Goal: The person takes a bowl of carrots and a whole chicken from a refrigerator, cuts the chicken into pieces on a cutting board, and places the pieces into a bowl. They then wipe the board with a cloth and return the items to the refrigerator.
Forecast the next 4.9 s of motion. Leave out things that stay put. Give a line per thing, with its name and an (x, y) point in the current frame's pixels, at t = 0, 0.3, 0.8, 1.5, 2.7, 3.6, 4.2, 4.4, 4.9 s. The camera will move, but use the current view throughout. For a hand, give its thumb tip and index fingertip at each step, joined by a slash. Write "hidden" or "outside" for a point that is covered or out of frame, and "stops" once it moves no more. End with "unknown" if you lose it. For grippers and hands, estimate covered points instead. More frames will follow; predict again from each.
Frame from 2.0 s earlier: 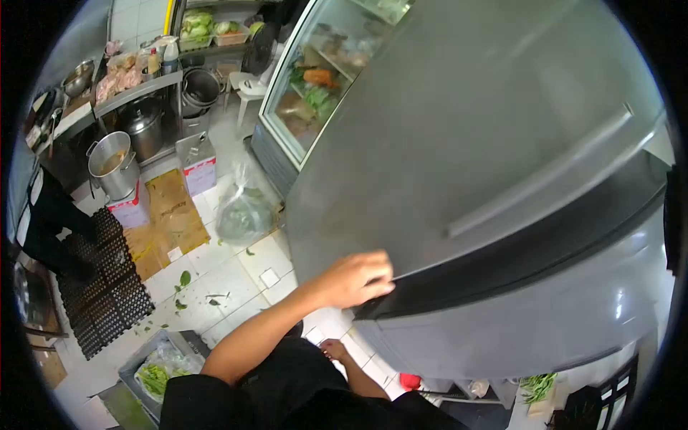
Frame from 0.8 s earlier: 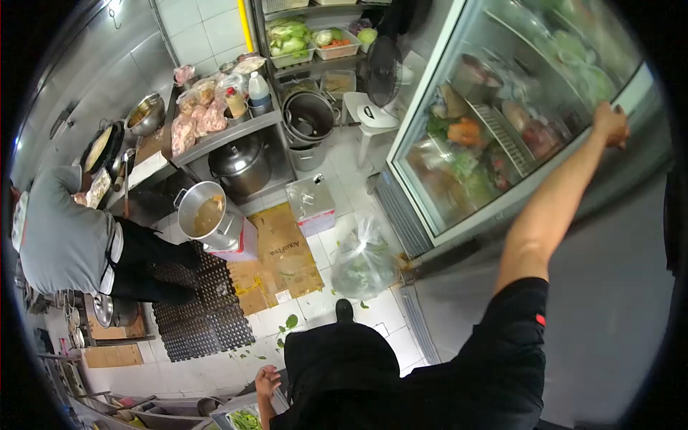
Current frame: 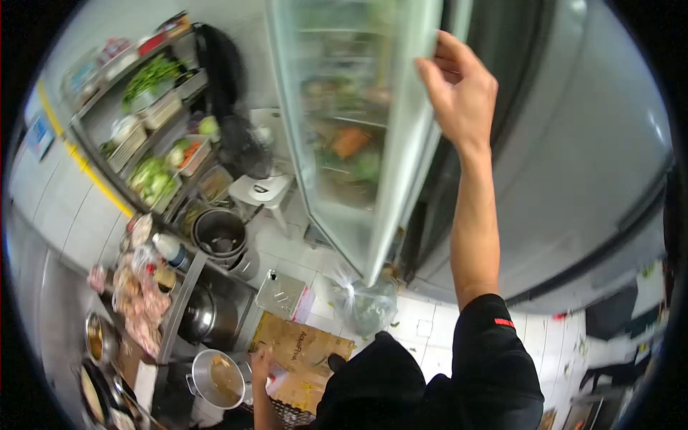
glass refrigerator door: (355, 118) (259, 117) (216, 119) (290, 58) stops
bag of tomatoes: hidden (411, 93) (411, 93) (411, 93) (415, 94) (403, 79) (338, 52) stops
bag of red chilies: hidden (406, 72) (406, 72) (409, 71) (347, 68) stops
left hand: (271, 351)/(273, 352) (285, 300)/(269, 277) (237, 266)/(216, 269) (396, 74)/(402, 56) (415, 103)/(413, 77) (406, 75)/(405, 66) (341, 55)/(330, 40) (347, 51)/(335, 37) (408, 77)/(412, 65)
right hand: (422, 61)/(437, 38) (562, 159)/(568, 136) (499, 236)/(512, 229) (492, 151)/(525, 151) (491, 151)/(525, 153) unknown

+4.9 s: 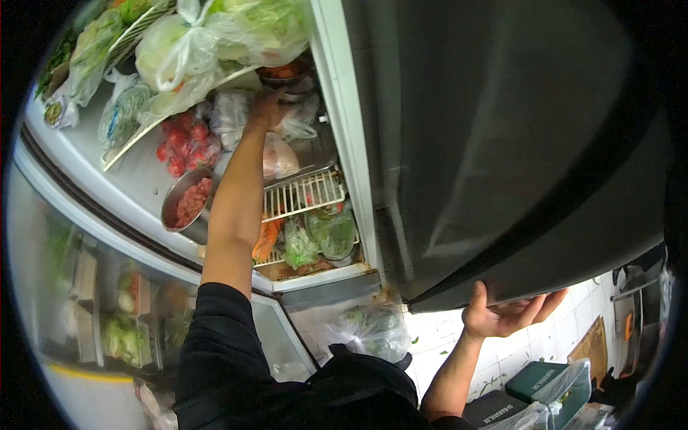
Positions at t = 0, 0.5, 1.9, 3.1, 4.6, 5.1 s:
glass refrigerator door: (118, 306) (118, 306) (118, 306) (118, 306) (118, 306) (139, 333)
steel bowl of carrots: (283, 72) (280, 73) (299, 251) outside outside outside
steel dish with bagged food: (296, 89) (292, 91) (332, 270) outside outside hidden
left hand: (289, 106)/(285, 85) (289, 100)/(276, 97) (312, 300)/(302, 294) outside outside (266, 400)/(262, 393)
right hand: (481, 281)/(547, 295) (479, 282)/(548, 296) (450, 332)/(479, 323) (220, 419)/(207, 409) (317, 407)/(307, 393) (460, 374)/(456, 374)

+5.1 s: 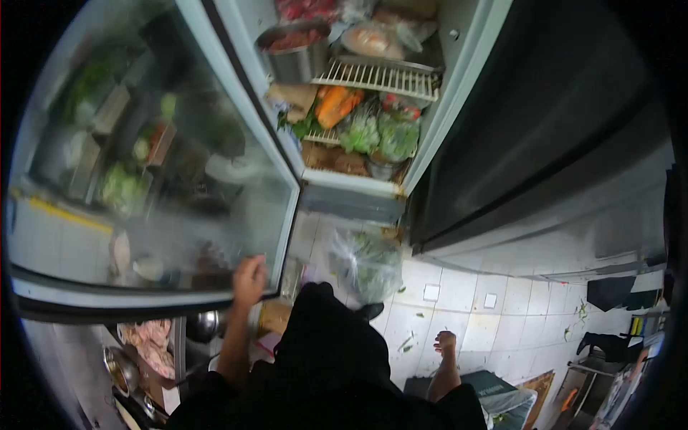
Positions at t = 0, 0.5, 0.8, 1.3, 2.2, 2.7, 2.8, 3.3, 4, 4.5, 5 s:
glass refrigerator door: (151, 161) (150, 151) (142, 175) (148, 153) (159, 110) stops
left hand: (261, 269)/(262, 259) (247, 238)/(246, 219) (221, 243)/(220, 232) (207, 237)/(208, 233) (368, 59)/(375, 52) (395, 30)/(403, 20) (399, 30)/(406, 20) (375, 21)/(381, 19) (390, 14)/(388, 23) (388, 15)/(388, 23) (394, 39)/(398, 37)
right hand: (440, 334)/(437, 332) (382, 311)/(382, 309) (394, 275)/(393, 272) (379, 272)/(377, 269) (403, 60)/(409, 50) (399, 63)/(411, 66) (399, 63)/(411, 66) (401, 64)/(411, 67) (401, 63)/(411, 65) (405, 32)/(404, 31) (411, 37)/(412, 30)

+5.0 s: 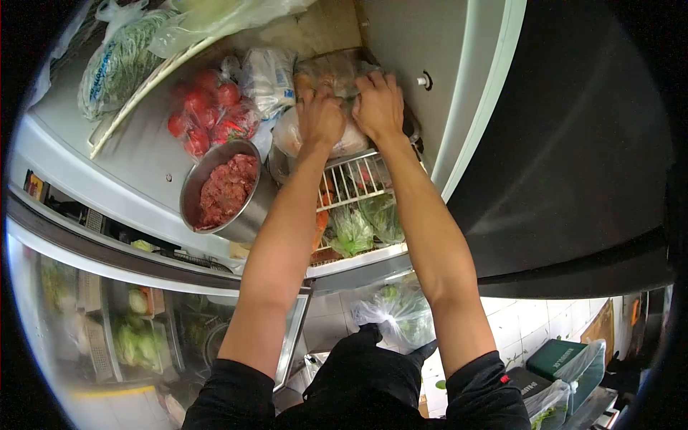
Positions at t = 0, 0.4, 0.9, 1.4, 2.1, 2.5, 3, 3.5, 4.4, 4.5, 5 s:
translucent plastic chicken bag: (335, 77) (337, 74) (340, 76) (341, 77) (341, 75) (341, 75) (346, 72) (349, 69) (344, 74) stops
left hand: (338, 110)/(341, 104) (334, 105)/(331, 94) (326, 87)/(323, 85) (316, 78)/(318, 80) (314, 78)/(317, 81) (329, 79)/(323, 79) (327, 68)/(324, 66) (319, 78)/(320, 74) (322, 69)/(316, 60) (320, 71)/(318, 61) (318, 73)/(323, 72)
right hand: (359, 100)/(355, 87) (344, 95)/(347, 86) (341, 107)/(337, 105) (327, 87)/(328, 77) (335, 80)/(346, 68) (340, 75)/(342, 68) (341, 75)/(340, 69) (335, 75)/(336, 70) (355, 57)/(347, 53) (344, 68)/(337, 63) (328, 59)/(331, 60)

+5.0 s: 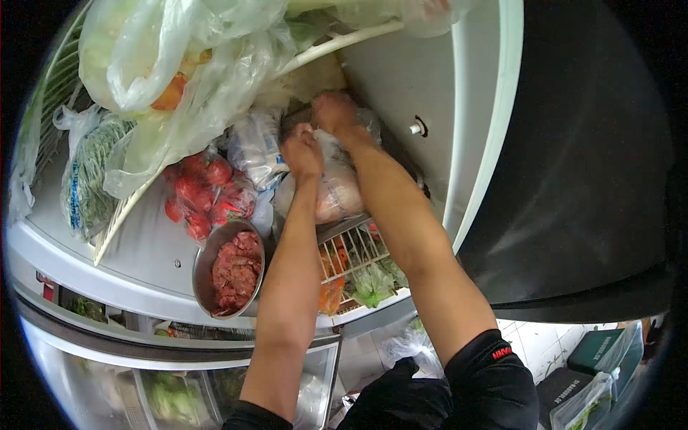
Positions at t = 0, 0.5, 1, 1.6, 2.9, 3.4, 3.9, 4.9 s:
whole chicken: hidden hidden (303, 127) (303, 127) (303, 127) (345, 149) (347, 153) (333, 134)
translucent plastic chicken bag: (331, 127) (327, 129) (325, 129) (320, 138) (331, 139) (349, 137) (356, 136) (356, 132)
left hand: (306, 132)/(310, 128) (290, 136)/(284, 125) (319, 156)/(327, 137) (328, 153)/(330, 141) (324, 166)/(328, 162) (341, 154)/(348, 132) (349, 167)/(351, 150) (334, 152)/(332, 134)
right hand: (313, 112)/(317, 111) (345, 114)/(338, 112) (336, 118)/(334, 113) (313, 87)/(315, 83) (358, 150)/(368, 137) (347, 163)/(362, 147) (364, 161)/(369, 152) (355, 168)/(354, 163)

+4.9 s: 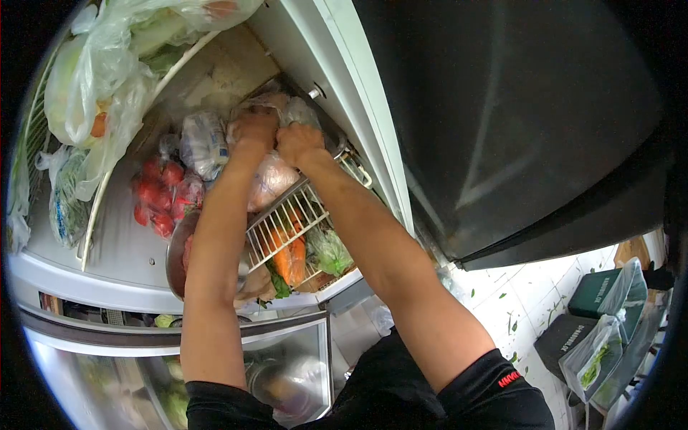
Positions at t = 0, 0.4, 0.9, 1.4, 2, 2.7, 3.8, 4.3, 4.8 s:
whole chicken: (263, 118) (262, 120) (253, 116) (256, 125) (255, 123) (236, 121) (370, 368) outside outside
translucent plastic chicken bag: (282, 111) (278, 110) (281, 115) (283, 116) (280, 113) (274, 115) (256, 145) hidden hidden
left hand: (269, 134)/(267, 118) (267, 133)/(267, 125) (253, 127)/(260, 98) (261, 131)/(271, 103) (263, 135)/(264, 110) (233, 106)/(229, 87) (335, 379)/(324, 360) outside outside
right hand: (286, 143)/(287, 140) (288, 143)/(288, 140) (284, 128)/(282, 114) (278, 148)/(280, 119) (284, 148)/(271, 118) (281, 155)/(265, 140) (440, 299)/(422, 282) outside outside

